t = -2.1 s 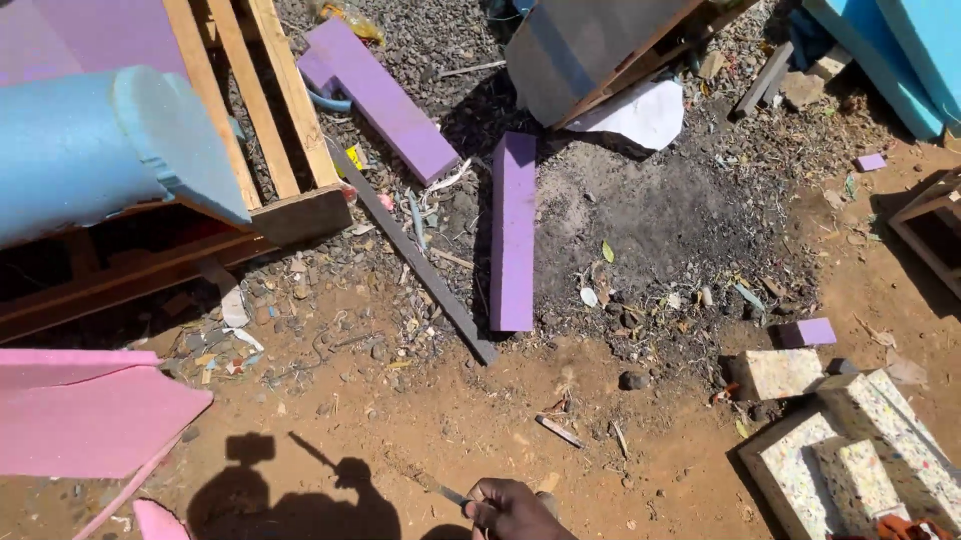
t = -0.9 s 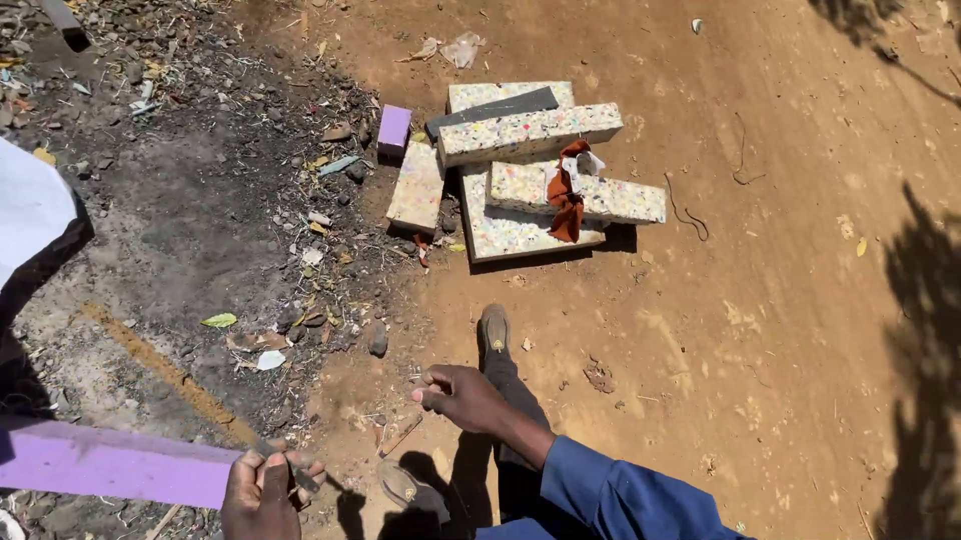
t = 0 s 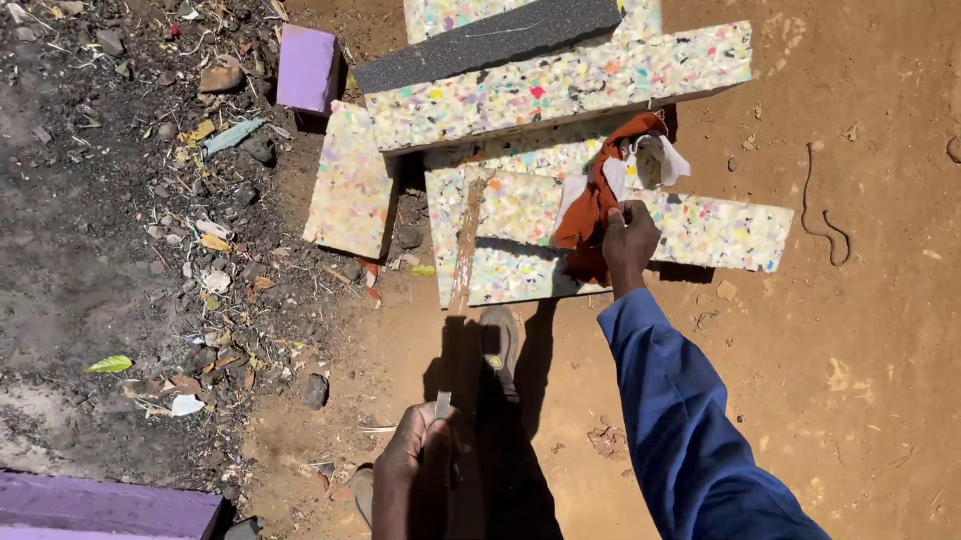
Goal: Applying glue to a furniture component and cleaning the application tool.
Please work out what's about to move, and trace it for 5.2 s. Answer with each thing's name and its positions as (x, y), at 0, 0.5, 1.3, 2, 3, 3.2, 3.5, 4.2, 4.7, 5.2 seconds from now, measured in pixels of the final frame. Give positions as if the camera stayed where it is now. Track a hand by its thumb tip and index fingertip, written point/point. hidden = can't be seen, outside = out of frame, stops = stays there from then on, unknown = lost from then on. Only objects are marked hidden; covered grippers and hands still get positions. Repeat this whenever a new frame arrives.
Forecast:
long thin metal blade: (459, 293) (461, 266) (458, 244) (432, 264) (404, 417) (399, 301) (448, 243) (441, 253) (444, 292) (430, 395)
orange and white rag: (608, 187) (523, 351) (367, 432) (328, 408) (525, 205) (576, 158) (509, 337) (433, 289) (382, 370) (445, 262)
left hand: (442, 424)/(454, 416) (433, 414)/(452, 426) (426, 427)/(409, 396) (433, 457)/(420, 444) (393, 443)/(402, 456) (383, 433)/(402, 441) (435, 403)/(433, 387) (419, 425)/(417, 423) (408, 463)/(412, 462) (432, 459)/(428, 465)
right hand: (617, 214)/(620, 223) (608, 319)/(612, 323) (373, 420)/(371, 422) (421, 395)/(408, 418) (570, 166)/(571, 174) (608, 170)/(620, 163) (524, 287)/(555, 274) (434, 356)/(431, 374) (433, 303)/(440, 350) (452, 268)/(455, 300)

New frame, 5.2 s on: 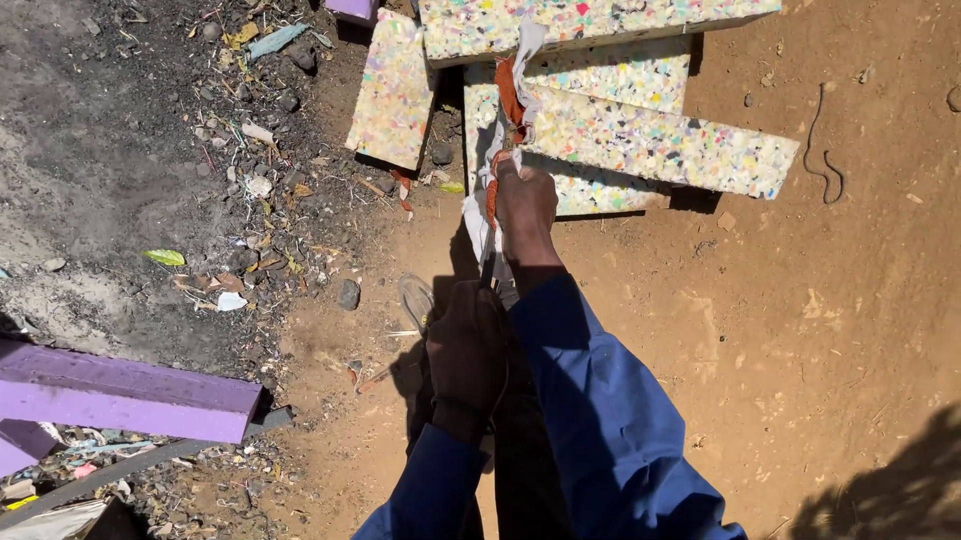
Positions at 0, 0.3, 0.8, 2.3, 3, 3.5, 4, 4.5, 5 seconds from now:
long thin metal blade: (488, 262) (494, 234) (492, 222) (539, 163) (501, 273) (462, 240) (509, 178) (500, 185) (476, 271)
orange and white rag: (503, 150) (506, 149) (715, 56) (477, 224) (489, 188) (633, 166) (690, 165) (713, 151) (488, 225)
left hand: (489, 312)/(484, 318) (484, 300)/(485, 311) (456, 326)/(461, 331) (482, 327)/(482, 346) (499, 314)/(491, 328) (422, 337)/(406, 326) (441, 292)/(432, 278) (405, 273)/(393, 264) (414, 295)/(398, 280)
right hand: (502, 163)/(501, 194) (519, 147)/(521, 167) (690, 50)/(700, 73) (516, 225)/(505, 268) (534, 174)/(532, 195) (698, 90)/(694, 147) (701, 137)/(723, 108) (760, 156)/(781, 139) (495, 262)/(524, 254)

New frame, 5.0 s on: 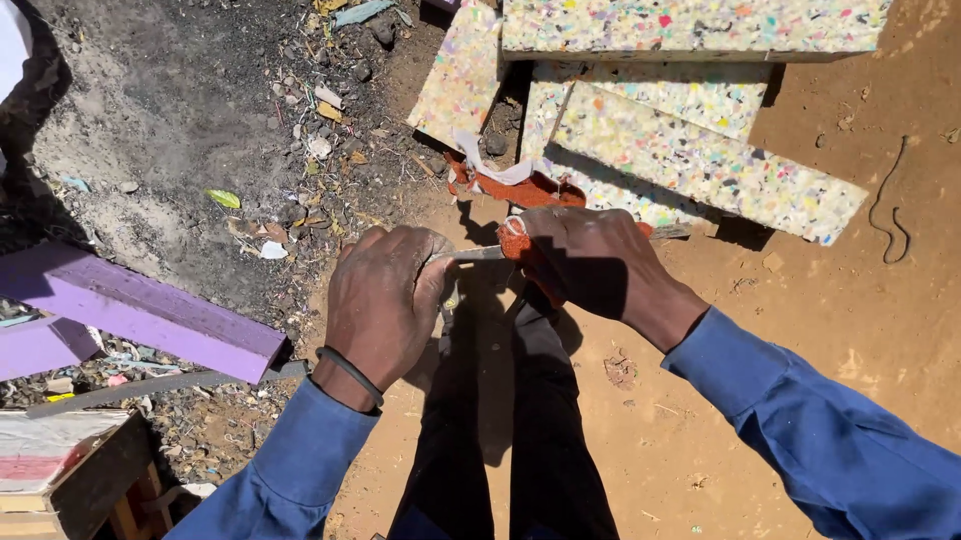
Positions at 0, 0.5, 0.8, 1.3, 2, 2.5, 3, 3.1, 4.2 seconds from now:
long thin metal blade: (503, 252) (508, 256) (548, 265) (392, 233) (284, 494) outside outside outside outside
orange and white rag: (522, 210) (538, 223) (615, 136) (703, 143) (258, 431) outside outside outside outside
left hand: (441, 264)/(428, 248) (476, 277)/(464, 279) (455, 332)/(446, 319) (343, 367)/(360, 363) (246, 519)/(240, 506) outside outside outside outside
right hand: (523, 247)/(552, 244) (528, 211)/(544, 201) (670, 95)/(673, 101) (704, 103)/(741, 103) (292, 469)/(306, 444) outside outside/(161, 523) outside outside

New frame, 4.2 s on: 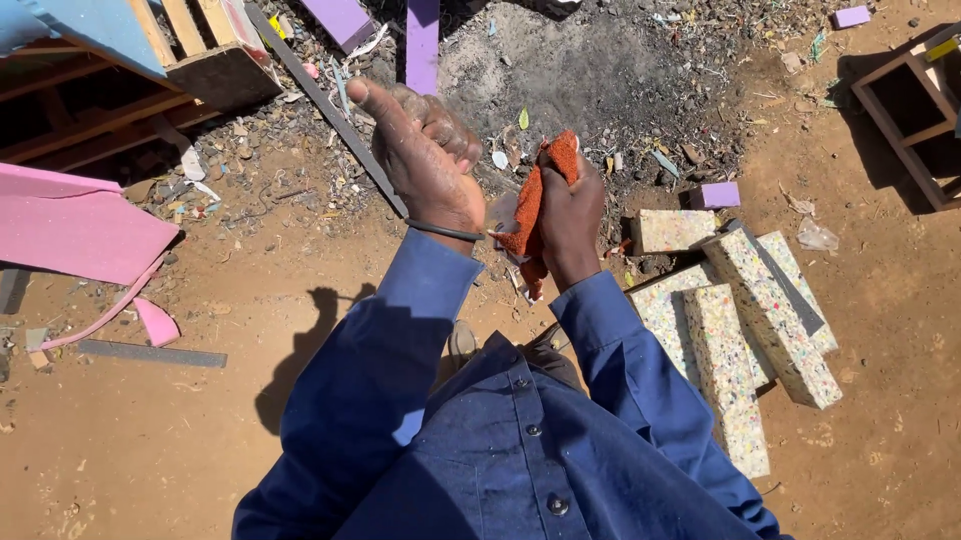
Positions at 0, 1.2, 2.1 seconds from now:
long thin metal blade: (493, 228) (464, 176) (450, 167)
orange and white rag: (533, 210) (512, 270) (617, 218)
left hand: (354, 97)/(414, 138) (261, 53)/(332, 100) (168, 16)/(256, 77)
right hand: (541, 168)/(576, 155) (537, 225)/(567, 204) (633, 182)/(622, 173)

